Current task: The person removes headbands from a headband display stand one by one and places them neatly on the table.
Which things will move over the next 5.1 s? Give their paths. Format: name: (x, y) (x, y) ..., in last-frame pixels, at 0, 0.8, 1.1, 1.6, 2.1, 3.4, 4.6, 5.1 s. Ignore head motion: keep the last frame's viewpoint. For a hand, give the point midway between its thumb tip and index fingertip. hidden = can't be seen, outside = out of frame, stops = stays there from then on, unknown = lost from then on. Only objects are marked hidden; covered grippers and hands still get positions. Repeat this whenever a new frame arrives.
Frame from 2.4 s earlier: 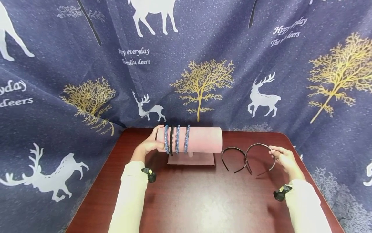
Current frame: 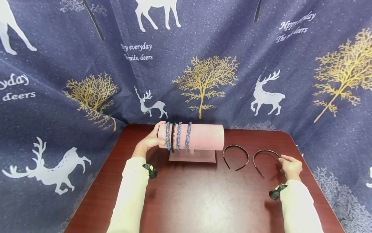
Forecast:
right hand: (280, 158) (282, 160) (280, 156) (270, 152) (261, 145) (233, 129) (211, 121) (202, 120)

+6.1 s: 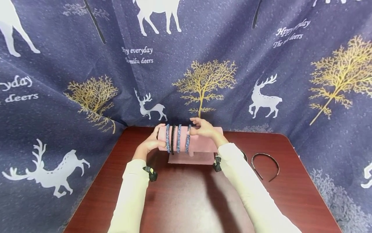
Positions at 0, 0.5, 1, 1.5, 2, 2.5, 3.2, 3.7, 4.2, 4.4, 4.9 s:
blue rhinestone headband: (188, 138) (188, 139) (188, 138) (189, 138) (191, 138) (195, 137) (199, 138) (202, 138) (205, 139) stops
right hand: (189, 125) (187, 129) (186, 133) (187, 134) (189, 134) (193, 133) (197, 133) (200, 133) (204, 132) stops

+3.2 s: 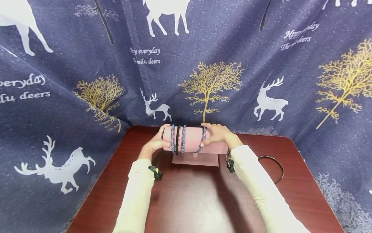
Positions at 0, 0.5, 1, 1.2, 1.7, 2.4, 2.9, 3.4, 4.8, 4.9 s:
blue rhinestone headband: (203, 139) (207, 139) (210, 140) (210, 140) (211, 140) (219, 140) (221, 141) (225, 141) (234, 143) (234, 144)
right hand: (202, 134) (205, 134) (209, 133) (208, 134) (209, 134) (217, 134) (219, 134) (223, 134) (235, 137) (236, 138)

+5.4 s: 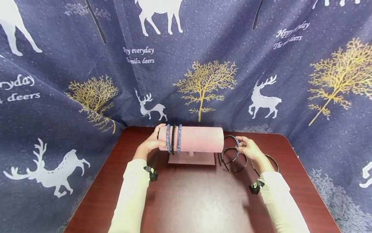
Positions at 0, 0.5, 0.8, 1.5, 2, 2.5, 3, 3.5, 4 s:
blue rhinestone headband: (230, 150) (228, 155) (226, 165) (220, 176) (211, 182) (200, 183) (189, 183) (184, 185) (182, 183)
right hand: (237, 143) (237, 151) (236, 160) (232, 172) (222, 176) (210, 174) (198, 175) (194, 176) (193, 174)

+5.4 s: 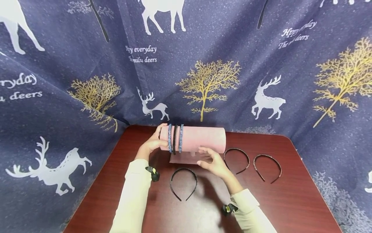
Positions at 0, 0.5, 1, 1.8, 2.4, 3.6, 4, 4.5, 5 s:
blue rhinestone headband: (181, 138) (181, 138) (181, 138) (181, 138) (181, 139) (182, 138) (186, 137) (191, 138) (196, 138)
right hand: (198, 156) (196, 141) (193, 132) (186, 129) (181, 132) (180, 134) (184, 133) (189, 133) (194, 133)

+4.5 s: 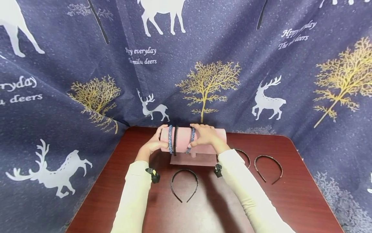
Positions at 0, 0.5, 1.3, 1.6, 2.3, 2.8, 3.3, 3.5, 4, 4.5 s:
blue rhinestone headband: (192, 139) (196, 139) (204, 140) (206, 140) (212, 140) (217, 140) (221, 140) (222, 141) (222, 141) (226, 141)
right hand: (189, 135) (194, 135) (202, 134) (205, 134) (211, 134) (216, 134) (220, 134) (221, 134) (223, 134) (227, 136)

